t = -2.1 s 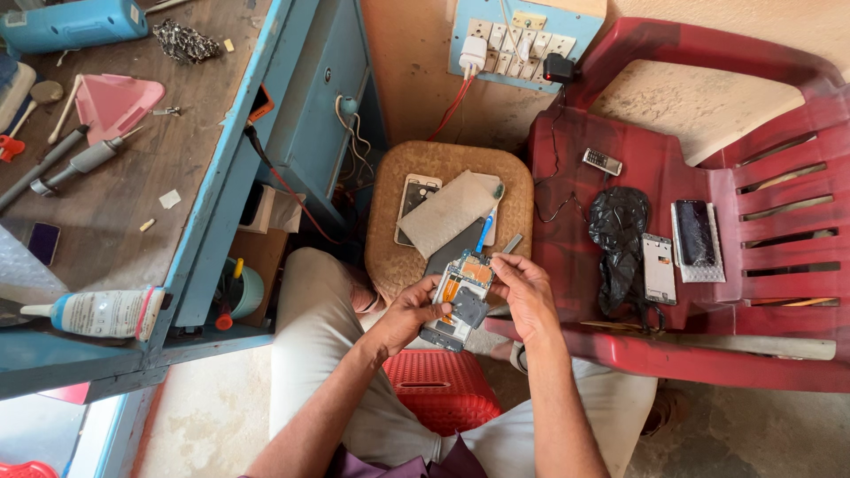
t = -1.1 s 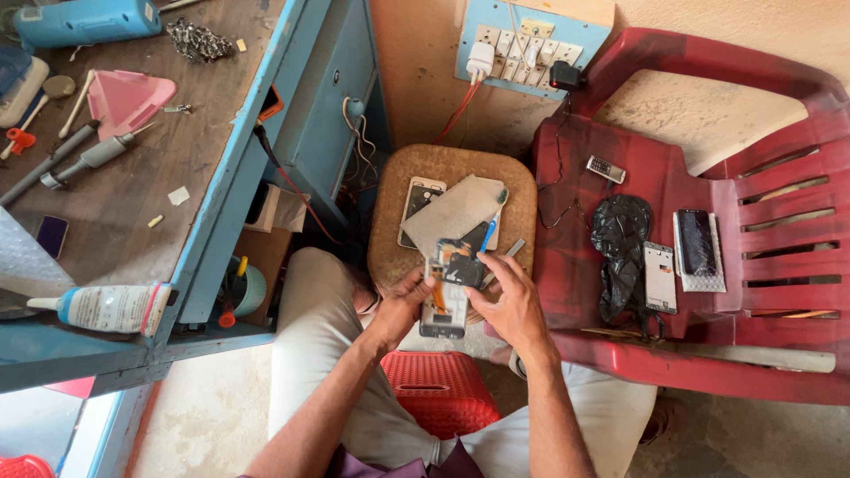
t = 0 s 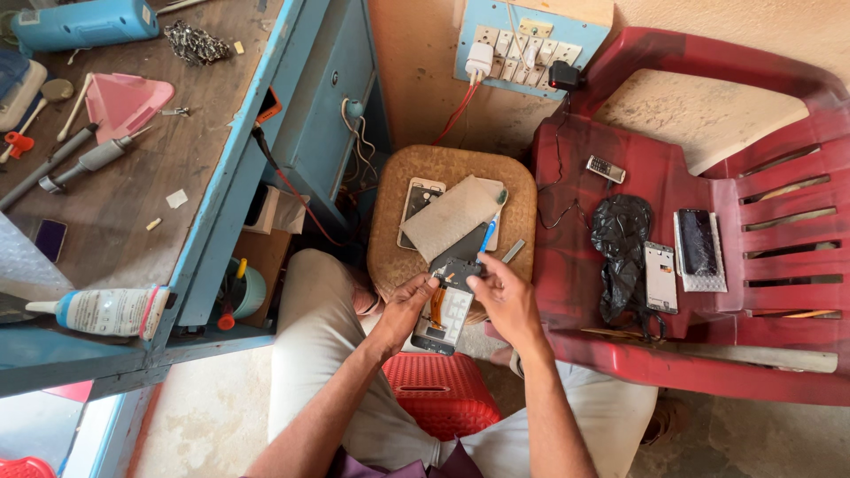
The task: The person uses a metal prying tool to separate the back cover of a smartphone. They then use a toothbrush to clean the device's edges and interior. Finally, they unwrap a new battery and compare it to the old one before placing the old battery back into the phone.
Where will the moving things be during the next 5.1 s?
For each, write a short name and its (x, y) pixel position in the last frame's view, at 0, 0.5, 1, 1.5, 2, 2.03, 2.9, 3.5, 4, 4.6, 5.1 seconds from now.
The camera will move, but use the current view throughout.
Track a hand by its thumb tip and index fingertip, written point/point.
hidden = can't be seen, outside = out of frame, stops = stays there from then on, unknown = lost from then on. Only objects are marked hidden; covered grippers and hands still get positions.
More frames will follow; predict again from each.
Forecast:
phone display panel with orange flex cable and black flap: (445, 307) (439, 313) (408, 280) (414, 286) (471, 290) (484, 282) (537, 262) (533, 262) (510, 258) (481, 273) (508, 254)
long bubble wrap sleeve: (452, 216) (452, 216) (452, 216) (452, 216) (452, 216) (452, 216) (488, 192) (473, 267) (458, 273) (409, 279) (434, 232)
left hand: (433, 280)/(446, 286) (436, 287)/(444, 284) (387, 255)/(396, 253) (399, 261)/(409, 260) (436, 273)/(440, 262) (439, 267)/(440, 255) (487, 211)/(473, 157) (471, 290)/(480, 225) (462, 307)/(461, 229) (465, 308)/(461, 231) (379, 216)/(330, 205)
right hand: (470, 285)/(479, 257) (463, 289)/(466, 265) (487, 280)/(487, 278) (450, 285)/(447, 288) (512, 264)/(504, 270) (525, 260)/(517, 267) (591, 256)/(580, 255) (587, 256)/(574, 256) (544, 256)/(539, 253) (501, 277)/(500, 259) (528, 269)/(528, 255)

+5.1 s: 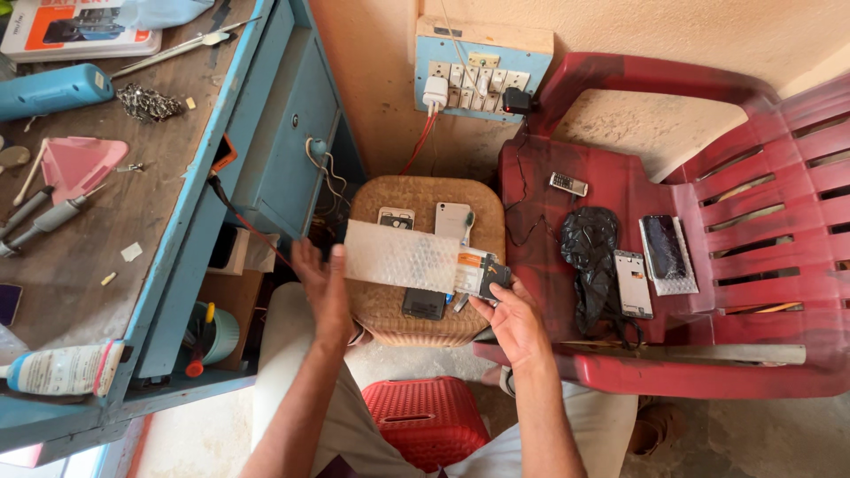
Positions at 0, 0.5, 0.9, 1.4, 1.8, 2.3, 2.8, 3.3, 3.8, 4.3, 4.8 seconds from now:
phone display panel with orange flex cable and black flap: (475, 274) (459, 281) (458, 286) (418, 273) (425, 279) hidden hidden hidden hidden hidden hidden
long bubble wrap sleeve: (401, 258) (399, 264) (403, 271) (404, 268) (414, 276) (648, 246) (627, 242) (613, 249) stops
cracked black phone screen: (665, 247) (665, 247) (665, 247) (665, 247) (665, 247) (665, 247) (665, 247) (663, 250) (684, 218) (497, 259) (450, 296)
left hand: (341, 247)/(295, 239) (360, 248)/(383, 227) (363, 252)/(392, 235) (412, 272)/(433, 259) (429, 289)/(437, 287) (411, 279)/(416, 269) (429, 289)/(431, 276) (430, 291)/(433, 279) (425, 291)/(427, 278) (417, 301)/(431, 285) (409, 296)/(440, 278)
right hand: (496, 287)/(495, 273) (470, 289)/(467, 269) (470, 285)/(465, 266) (459, 281)/(451, 262) (458, 285)/(453, 274) (655, 268)/(677, 257) (630, 245)/(628, 245) (653, 269)/(688, 254) (669, 240)/(670, 235) (540, 296)/(493, 276) (486, 330)/(440, 319)

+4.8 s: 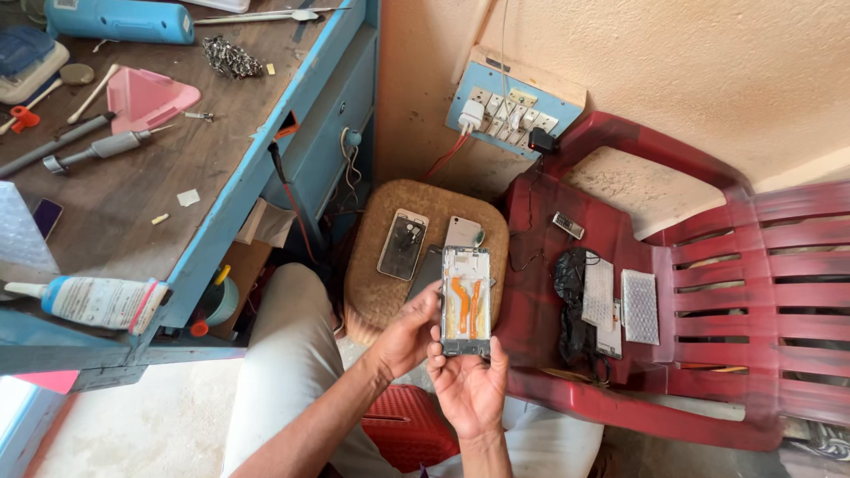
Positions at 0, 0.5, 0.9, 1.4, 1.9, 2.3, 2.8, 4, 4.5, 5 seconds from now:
left hand: (428, 295)/(456, 283) (429, 282)/(436, 285) (434, 285)/(437, 282) (432, 286)/(441, 286) (433, 286)/(438, 287) (434, 289)/(439, 288) (445, 297)/(450, 292) (432, 293)/(437, 293) (427, 290)/(434, 289) (427, 288)/(432, 289)
right hand: (495, 338)/(451, 322) (490, 331)/(445, 318) (475, 328)/(452, 324) stops

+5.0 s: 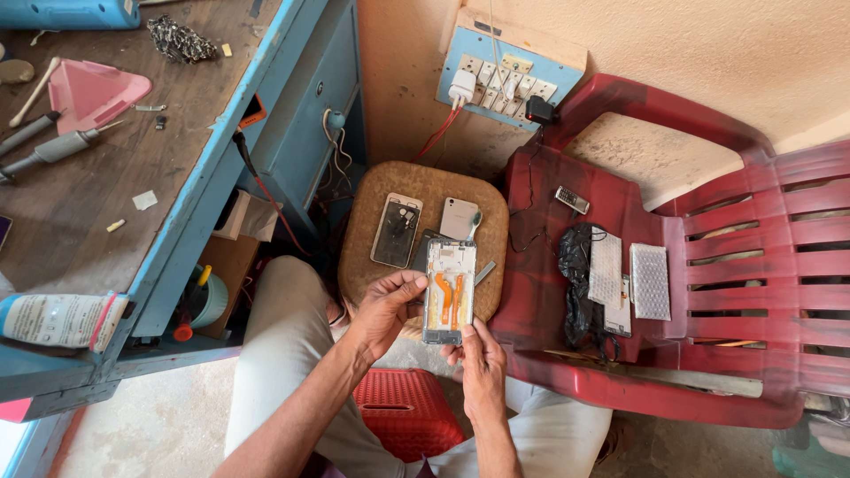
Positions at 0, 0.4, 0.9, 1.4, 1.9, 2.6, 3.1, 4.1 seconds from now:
cracked black phone screen: (449, 292) (443, 296) (431, 305) (438, 295) (457, 294) stops
left hand: (419, 281)/(425, 282) (417, 285)/(430, 278) (408, 290)/(441, 266) (439, 297)/(415, 256) (430, 284)/(428, 253) stops
right hand: (468, 325)/(454, 310) (467, 328)/(452, 329) (459, 333)/(440, 336) (440, 336)/(439, 307) (490, 319)/(446, 313) stops

